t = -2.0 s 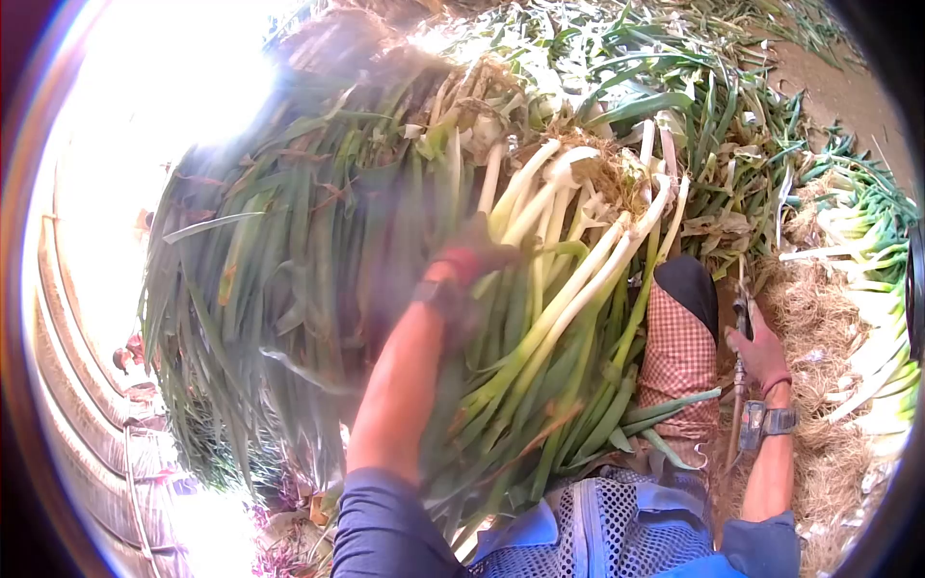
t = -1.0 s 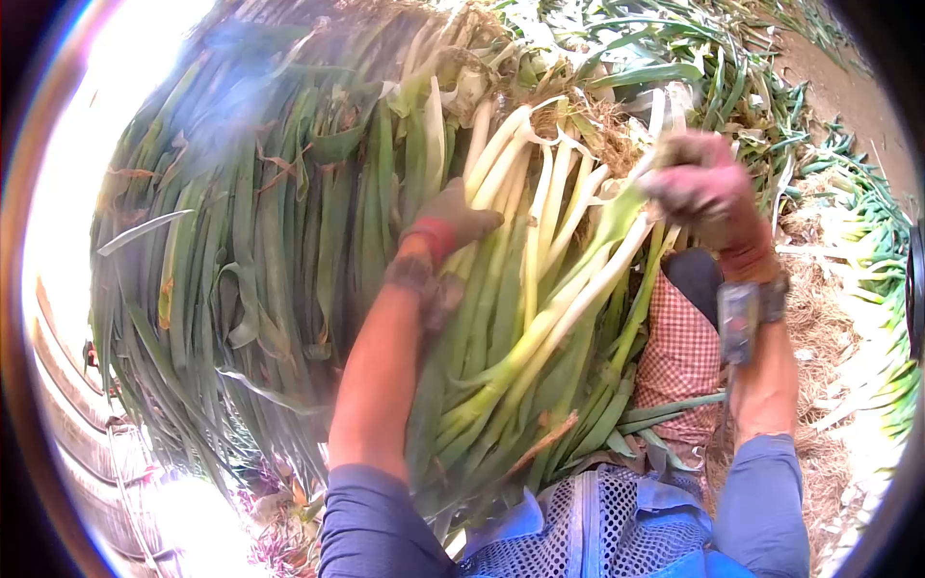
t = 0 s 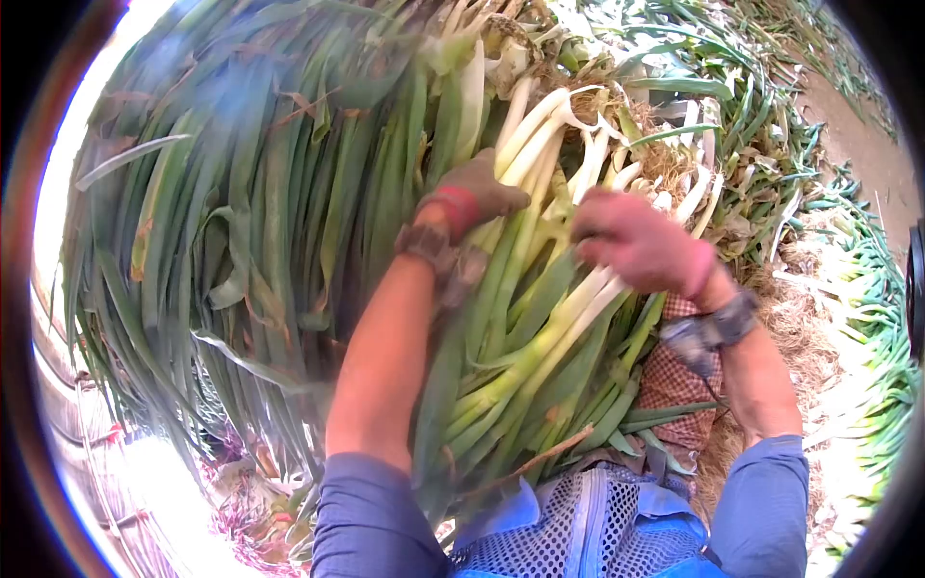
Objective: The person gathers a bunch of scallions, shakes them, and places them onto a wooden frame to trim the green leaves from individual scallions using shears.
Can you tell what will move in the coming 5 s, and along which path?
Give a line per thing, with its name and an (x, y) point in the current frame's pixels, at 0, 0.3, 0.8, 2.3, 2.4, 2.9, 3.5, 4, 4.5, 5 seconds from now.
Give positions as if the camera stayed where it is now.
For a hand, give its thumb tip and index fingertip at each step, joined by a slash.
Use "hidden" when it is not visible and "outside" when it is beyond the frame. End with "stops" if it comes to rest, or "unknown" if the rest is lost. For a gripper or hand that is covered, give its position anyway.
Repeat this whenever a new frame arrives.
bunch of scallions: (520, 238) (528, 236) (534, 238) (448, 323) (433, 309) (475, 328) (520, 351) (489, 371) (554, 396) (545, 375)
left hand: (524, 194)/(496, 166) (518, 196)/(493, 165) (526, 195)/(500, 168) (403, 366)/(404, 291) (398, 373)/(394, 300) (446, 344)/(439, 309) (536, 422)/(481, 313) (526, 449)/(464, 340) (571, 448)/(476, 379) (552, 402)/(484, 345)
right hand: (587, 244)/(579, 240) (858, 94)/(847, 76) (600, 179)/(621, 193) (453, 312)/(458, 330) (444, 320)/(470, 312) (626, 422)/(620, 378) (571, 314)/(592, 304) (524, 421)/(526, 313) (604, 438)/(594, 376) (528, 212)/(562, 110)

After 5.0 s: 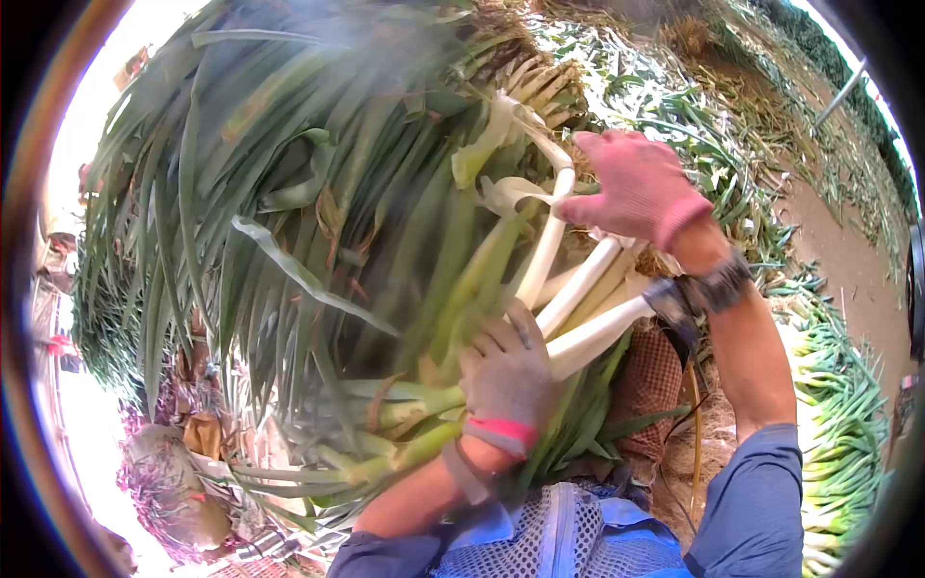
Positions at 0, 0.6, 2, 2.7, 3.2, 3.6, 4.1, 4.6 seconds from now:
bunch of scallions: (542, 340) (536, 342) (492, 381) (493, 371) (445, 400) (463, 385) (457, 392) (462, 393)
left hand: (539, 374)/(503, 298) (538, 347)/(530, 311) (553, 370)/(546, 332) (548, 368)/(541, 328) (572, 376)/(563, 335) (546, 361)/(530, 321) (547, 414)/(568, 379) (542, 356)/(532, 318)
right hand: (566, 199)/(596, 148) (609, 84)/(596, 38) (583, 118)/(578, 105) (634, 171)/(625, 178) (399, 371)/(392, 337) (645, 58)/(642, 41) (373, 442)/(391, 425) (466, 256)/(481, 248)

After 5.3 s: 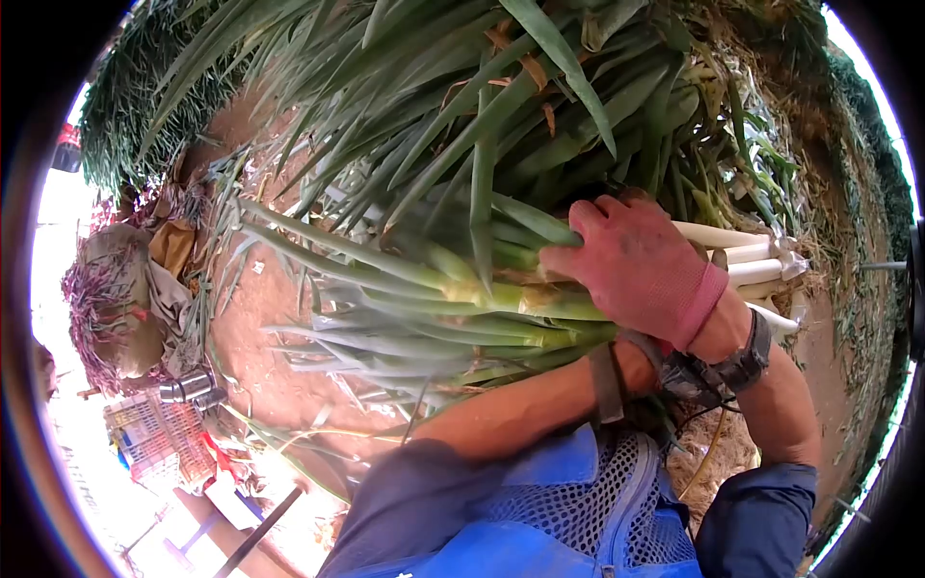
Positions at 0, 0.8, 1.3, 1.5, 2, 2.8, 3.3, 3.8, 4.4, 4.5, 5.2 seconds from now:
bunch of scallions: (571, 296) (581, 282) (593, 276) (603, 276) (566, 277) (547, 267) (564, 260) (629, 241) (720, 230) (723, 227) (712, 214)
left hand: (705, 322)/(718, 290) (674, 322)/(697, 302) (689, 307)/(724, 252) (689, 307)/(726, 251) (684, 304)/(704, 252) (715, 314)/(724, 262) (698, 257)/(719, 225) (706, 259)/(729, 208) (696, 270)/(734, 175) (696, 267)/(731, 171) (690, 257)/(709, 151)
right hand: (590, 267)/(567, 254) (556, 238)/(564, 225) (874, 211)/(870, 211) (891, 261)/(895, 255) (539, 298)/(524, 288) (572, 248)/(565, 225) (520, 283)/(517, 270) (687, 305)/(672, 289) (808, 252)/(805, 253) (830, 253)/(822, 249) (759, 233)/(755, 236)

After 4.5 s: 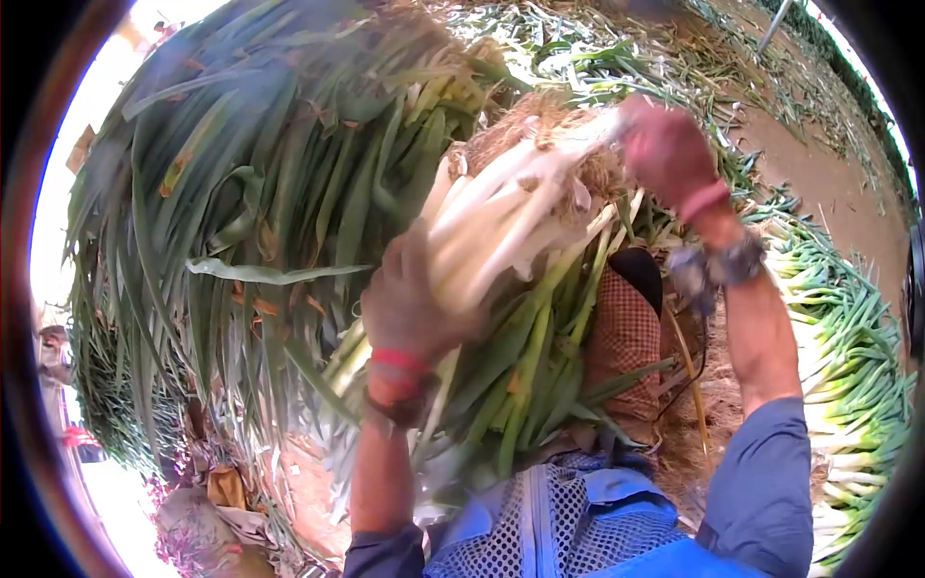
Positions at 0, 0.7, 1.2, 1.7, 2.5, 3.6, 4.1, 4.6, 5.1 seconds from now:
bunch of scallions: (462, 260) (452, 256) (426, 250) (416, 261) (386, 275) (383, 283) (390, 281) (383, 274) (390, 266)
left hand: (476, 310)/(419, 216) (463, 308)/(390, 225) (423, 321)/(362, 240) (423, 328)/(359, 252) (402, 325)/(343, 268) (388, 338)/(333, 272) (395, 327)/(342, 263) (396, 329)/(337, 270) (397, 329)/(340, 272)
right hand: (618, 133)/(611, 138) (545, 195)/(556, 192) (554, 181)/(553, 154) (578, 76)/(580, 83) (453, 238)/(442, 212) (556, 184)/(555, 162) (646, 117)/(658, 109) (485, 199)/(485, 186) (657, 96)/(659, 102)

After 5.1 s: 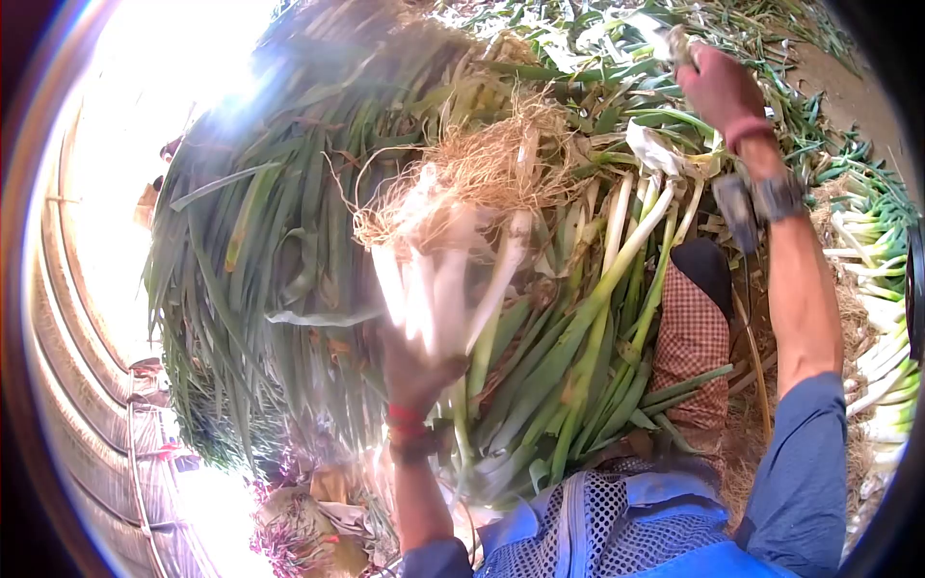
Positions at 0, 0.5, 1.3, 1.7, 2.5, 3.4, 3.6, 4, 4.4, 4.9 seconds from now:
bunch of scallions: (441, 296) (445, 314) (467, 312) (499, 303) (531, 313) (533, 326) (526, 330) (518, 340) (438, 414) (437, 425)
left hand: (453, 354)/(397, 308) (442, 363)/(402, 310) (482, 366)/(423, 289) (510, 333)/(479, 283) (611, 366)/(626, 348) (550, 345)/(589, 312) (538, 340)/(580, 311) (504, 368)/(549, 316) (399, 485)/(430, 419) (475, 491)/(480, 431)
right hand: (677, 63)/(684, 69) (636, 155)/(640, 117) (559, 142)/(521, 100) (395, 389)/(384, 311) (495, 261)/(548, 244) (486, 272)/(554, 249) (481, 271)/(546, 244) (452, 298)/(517, 266) (352, 443)/(382, 402) (399, 445)/(417, 413)

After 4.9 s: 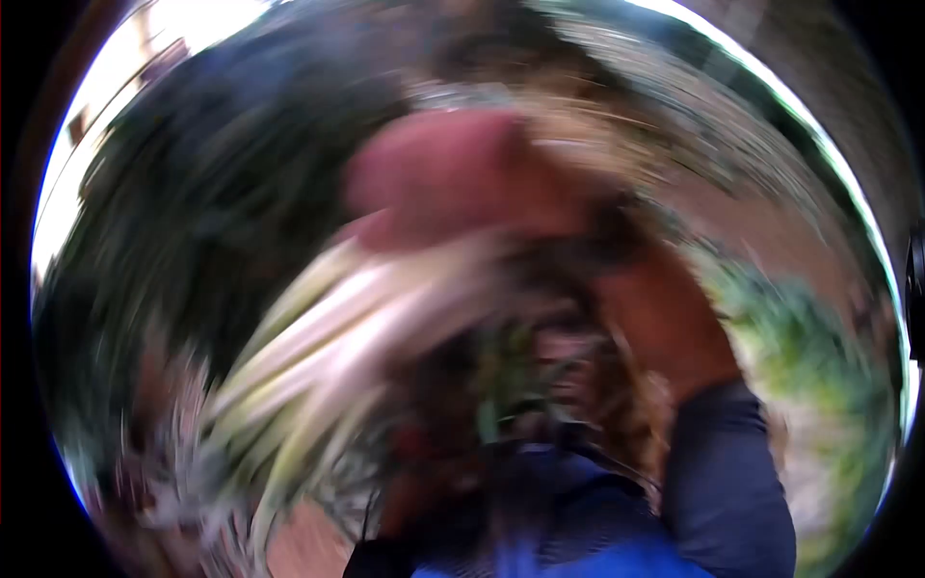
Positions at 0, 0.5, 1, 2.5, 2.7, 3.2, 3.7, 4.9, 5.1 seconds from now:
bunch of scallions: (369, 318) (496, 159) (867, 343) (800, 500) (800, 500) (800, 500) hidden hidden hidden
left hand: (439, 314)/(439, 278) (515, 21)/outside unknown
right hand: (400, 239)/(419, 223) (334, 234)/(323, 215) unknown

